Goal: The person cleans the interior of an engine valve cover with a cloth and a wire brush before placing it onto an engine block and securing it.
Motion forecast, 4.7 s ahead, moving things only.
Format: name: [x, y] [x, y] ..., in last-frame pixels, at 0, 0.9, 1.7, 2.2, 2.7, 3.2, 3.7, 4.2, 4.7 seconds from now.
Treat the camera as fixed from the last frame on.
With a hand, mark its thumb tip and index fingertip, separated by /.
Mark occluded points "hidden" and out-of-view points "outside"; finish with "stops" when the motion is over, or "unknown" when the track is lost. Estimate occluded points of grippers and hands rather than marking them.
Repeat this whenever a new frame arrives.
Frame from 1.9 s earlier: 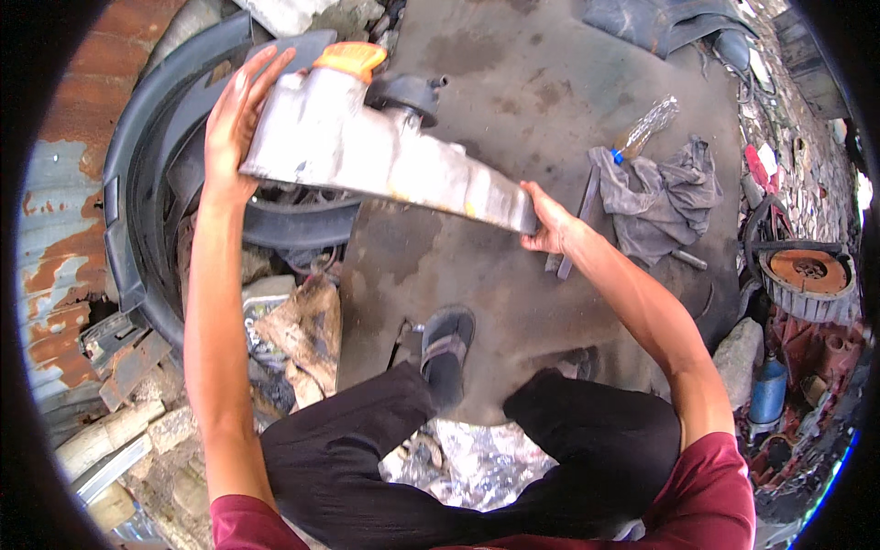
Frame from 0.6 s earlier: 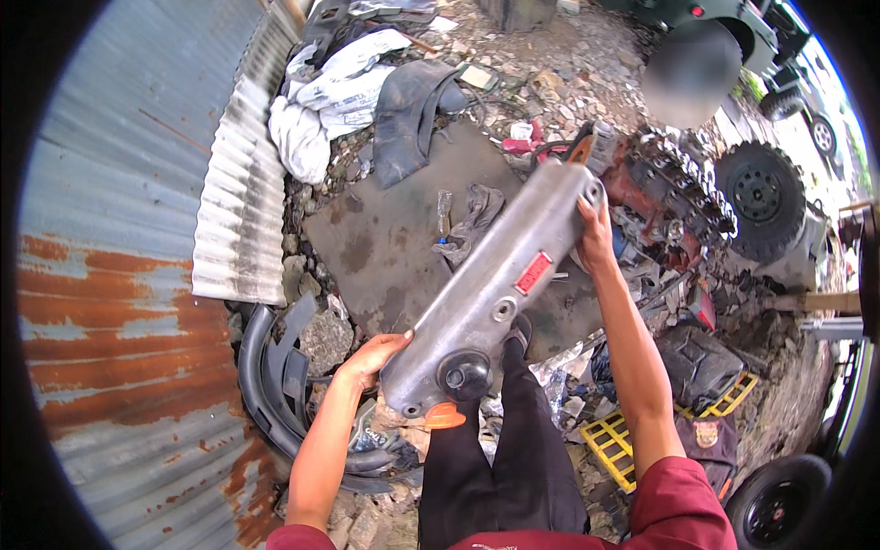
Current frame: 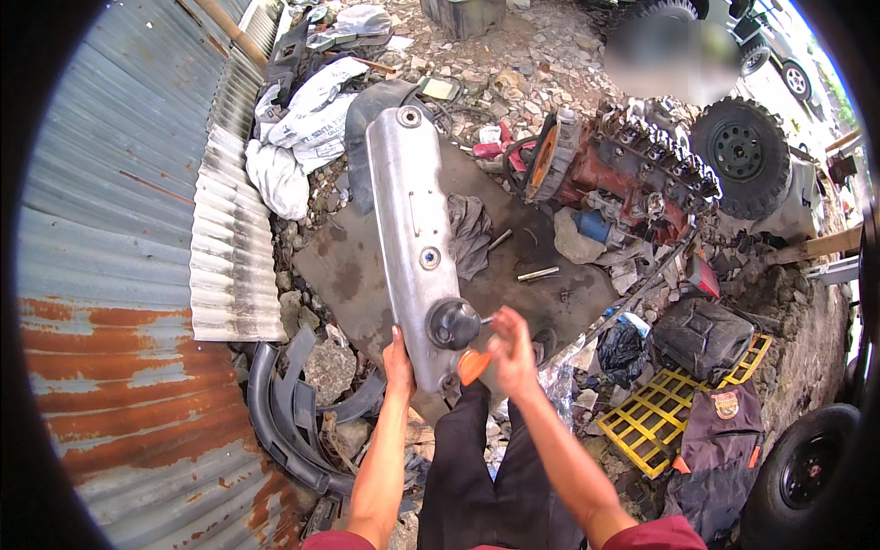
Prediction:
silver valve cover with orange cap: [417, 247] [474, 45] [686, 237] [702, 171] [703, 182] [731, 188] [714, 190] [682, 174] [668, 170]
left hand: [391, 328]/[414, 330] [477, 247]/[508, 225] [600, 193]/[607, 197] [577, 123]/[589, 122] [551, 69]/[573, 88] [646, 108]/[647, 101] [649, 119]/[644, 120] [620, 118]/[612, 132] [604, 116]/[594, 129]
right hand: [480, 338]/[502, 304] [622, 284]/[638, 255] [755, 322]/[783, 287] [809, 284]/[780, 258] [783, 298]/[752, 263] [777, 246]/[768, 231] [756, 233]/[738, 222] [734, 214]/[717, 210] [721, 212]/[709, 209]

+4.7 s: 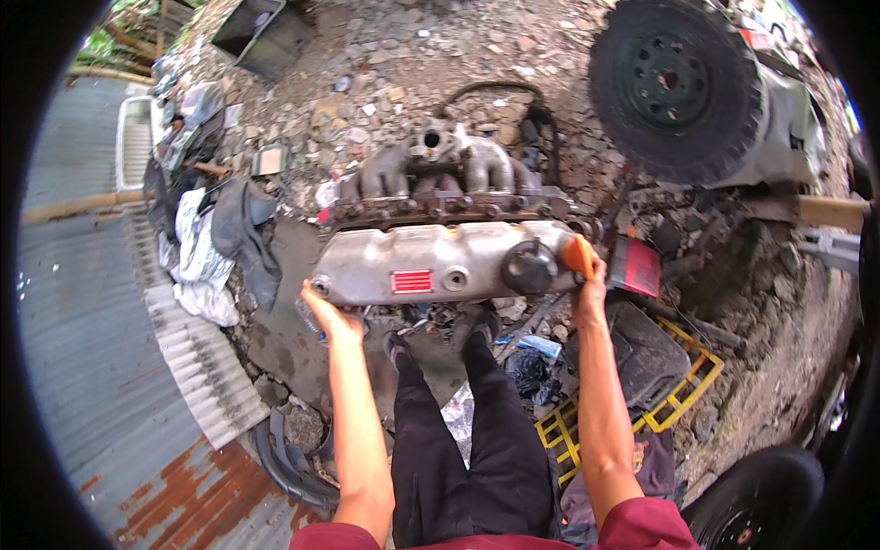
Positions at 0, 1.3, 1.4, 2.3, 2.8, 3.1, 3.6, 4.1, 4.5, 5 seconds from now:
silver valve cover with orange cap: [447, 264] [422, 250] [422, 252] [422, 251] [416, 253] stops
left hand: [298, 283]/[319, 269] [303, 259]/[321, 251] [303, 260]/[321, 252] [308, 265]/[329, 259] [303, 268]/[327, 258] [307, 267]/[331, 260] [311, 265]/[338, 268] [306, 258]/[330, 255] [317, 262]/[340, 253] [319, 251]/[335, 256]
right hand: [596, 256]/[578, 247] [612, 248]/[595, 244] [611, 248]/[594, 243] [603, 239]/[589, 238] [598, 237]/[587, 240] [597, 235]/[585, 239] [595, 237]/[585, 241] [579, 239]/[576, 238] stops

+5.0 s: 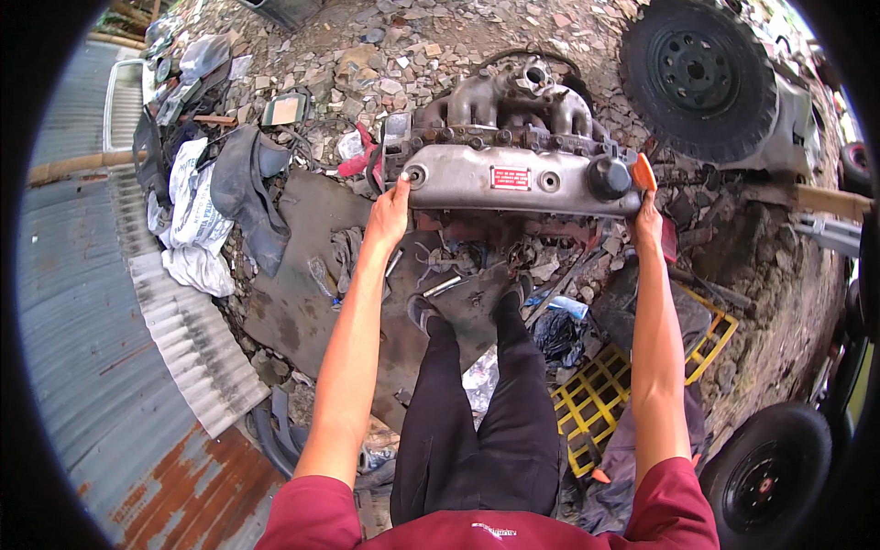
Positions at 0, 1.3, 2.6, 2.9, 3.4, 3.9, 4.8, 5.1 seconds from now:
silver valve cover with orange cap: [523, 180] [526, 188] [511, 210] stops
left hand: [403, 175]/[405, 190] [413, 169]/[415, 179] [403, 271]/[387, 258] [432, 341]/[418, 324] [415, 326]/[407, 319] [442, 340]/[435, 332] [480, 299]/[482, 288] [482, 297]/[484, 286]
right hand: [648, 188]/[634, 200] [658, 194]/[645, 193] [609, 260]/[594, 252] [497, 331]/[503, 333] [500, 341]/[498, 341] [470, 352]/[479, 349] [474, 299]/[480, 285] [474, 288]/[482, 282]

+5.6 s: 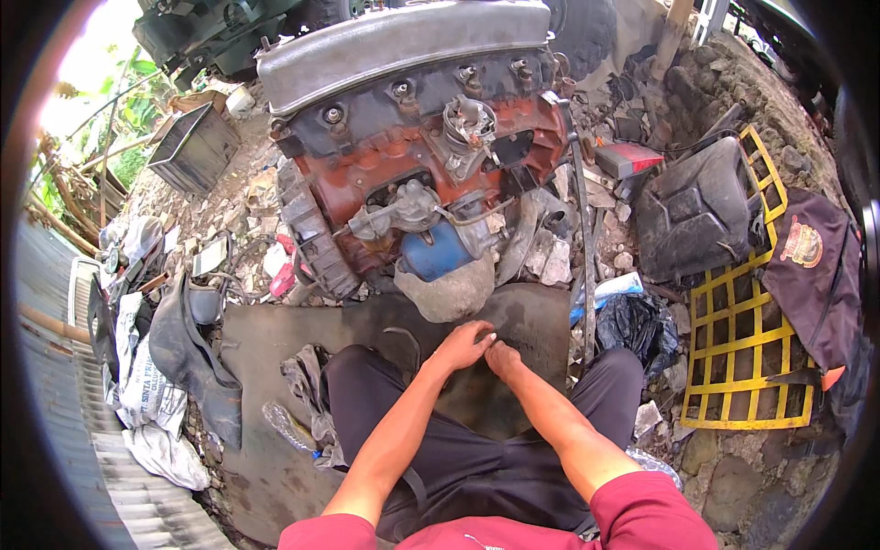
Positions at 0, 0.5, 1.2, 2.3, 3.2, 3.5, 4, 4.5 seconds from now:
short fastener with dark washer: hidden [470, 341] [501, 314] [468, 341] [478, 341] [461, 359] [533, 330] hidden
long dark bolt: hidden [461, 345] [440, 330] [449, 333] [457, 335] [453, 345] [430, 340] hidden
round metal and rubber washer: hidden hidden [454, 335] hidden hidden hidden [457, 383] hidden
left hand: [493, 335]/[491, 323] [460, 320]/[477, 323] [432, 310]/[447, 305] [433, 312]/[452, 321] [444, 316]/[464, 322] [438, 339]/[465, 346] [400, 338]/[452, 329] unknown
right hand: [493, 362]/[494, 352] [469, 351]/[466, 328] [492, 309]/[492, 299] [464, 356]/[471, 332] [471, 348]/[472, 334] [461, 364]/[466, 354] [519, 357]/[517, 331] unknown

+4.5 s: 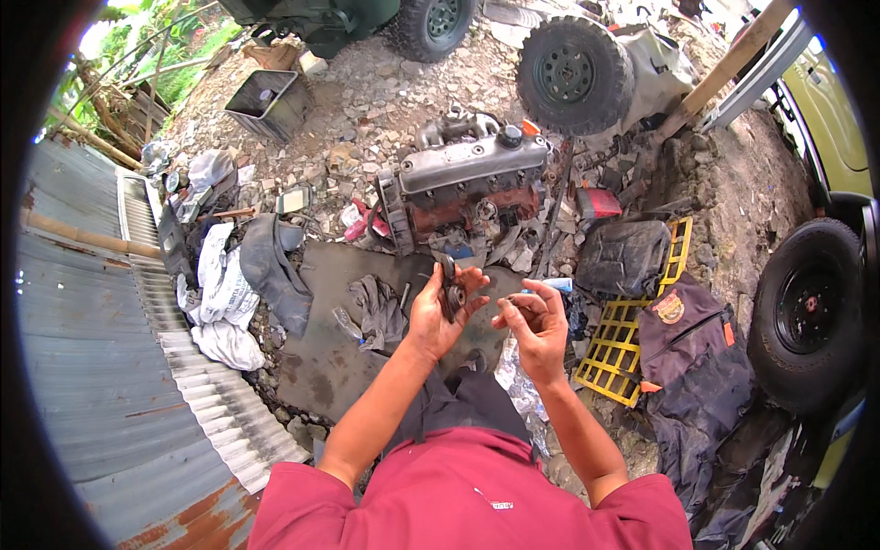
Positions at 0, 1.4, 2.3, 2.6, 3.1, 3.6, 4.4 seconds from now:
short fastener with dark washer: [506, 302] [394, 241] [428, 156] [430, 153] [427, 149] stops
long dark bolt: [447, 282] [368, 252] [368, 262] hidden hidden hidden hidden
left hand: [432, 266]/[457, 273] [387, 241]/[399, 245] [382, 241]/[381, 244] [420, 204]/[385, 190] [424, 196]/[406, 168] [429, 190]/[408, 160] [429, 189]/[409, 159]
right hand: [510, 309]/[514, 299] [397, 258]/[398, 222] [422, 160]/[429, 152] [424, 160]/[432, 151] [422, 154]/[430, 144] stops

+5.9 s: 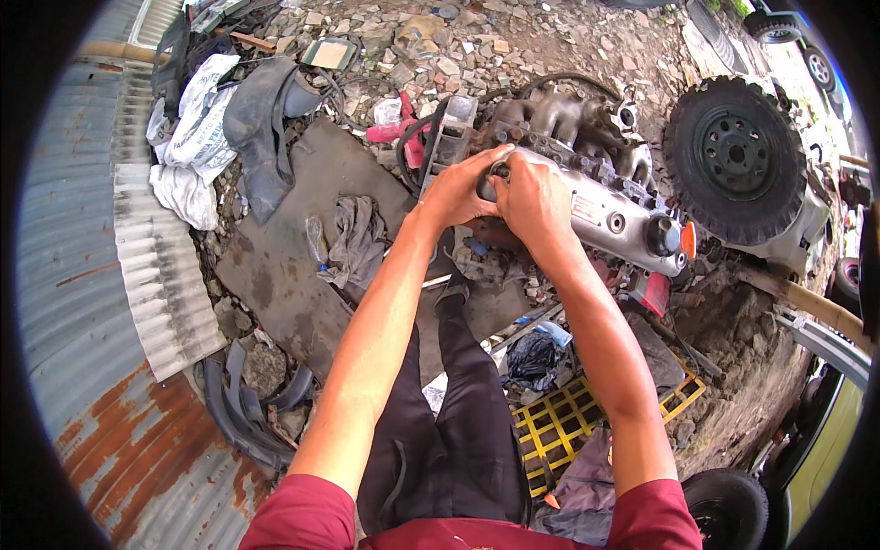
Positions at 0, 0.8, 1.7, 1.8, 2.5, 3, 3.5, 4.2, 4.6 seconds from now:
long dark bolt: hidden hidden hidden hidden hidden [442, 285] [386, 363] [397, 480] [631, 477]
round metal and rubber washer: hidden hidden hidden hidden hidden [458, 273] [418, 348] [503, 419] [568, 466]
left hand: [504, 209]/[511, 145] [495, 197]/[496, 157] [495, 167]/[501, 159] [494, 168]/[501, 159] [500, 197]/[492, 157] [429, 248]/[458, 247] [402, 311]/[444, 316] [404, 437]/[465, 462] [555, 490]/[600, 421]
right hand: [497, 182]/[513, 172] [513, 191]/[522, 166] [516, 181]/[516, 162] [515, 181]/[513, 162] [541, 196]/[541, 197] [467, 290]/[479, 266] [412, 376]/[436, 341] [431, 504]/[449, 484] [663, 484]/[659, 473]

